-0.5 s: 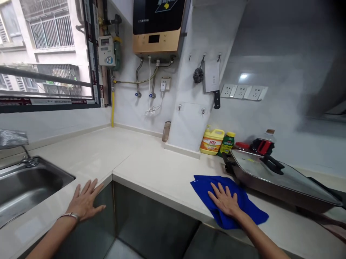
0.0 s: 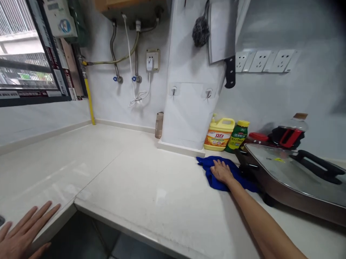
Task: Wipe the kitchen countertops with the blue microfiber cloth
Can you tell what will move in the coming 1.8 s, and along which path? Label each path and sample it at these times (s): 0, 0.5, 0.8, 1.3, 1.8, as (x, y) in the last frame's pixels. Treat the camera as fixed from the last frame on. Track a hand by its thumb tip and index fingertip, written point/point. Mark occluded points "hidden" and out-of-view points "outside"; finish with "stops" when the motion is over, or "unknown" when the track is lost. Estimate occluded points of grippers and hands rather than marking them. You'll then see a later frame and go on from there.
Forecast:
blue microfiber cloth: (223, 175) (225, 168) (222, 188) (278, 248) outside
right hand: (213, 167)/(215, 161) (209, 161)/(214, 158) (204, 182)/(208, 173) (262, 245)/(256, 219) (344, 250)/outside

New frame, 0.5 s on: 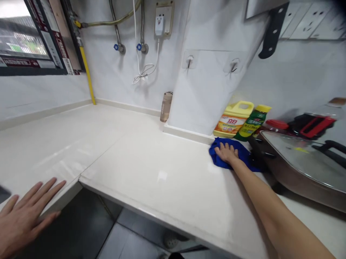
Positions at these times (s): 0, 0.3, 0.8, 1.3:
blue microfiber cloth: (231, 155) (228, 174) (280, 231) outside
right hand: (216, 147)/(222, 144) (211, 167)/(215, 158) (266, 227)/(262, 204) outside

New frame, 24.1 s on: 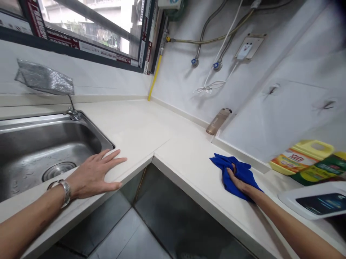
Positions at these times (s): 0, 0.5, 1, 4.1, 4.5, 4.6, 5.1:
blue microfiber cloth: (237, 177) hidden hidden hidden (206, 157) (200, 148) (188, 132)

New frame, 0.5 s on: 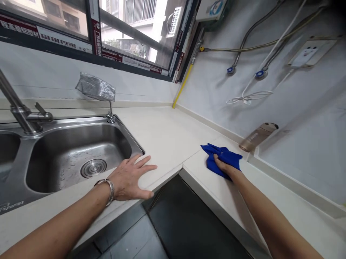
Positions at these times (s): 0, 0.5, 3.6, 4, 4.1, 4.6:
blue microfiber cloth: hidden hidden hidden (243, 177) (234, 165) (218, 145)
left hand: (151, 196)/(157, 168) (152, 197)/(157, 167) (149, 190)/(155, 166) (147, 189)/(156, 166) (147, 191)/(156, 166) (149, 195)/(158, 166)

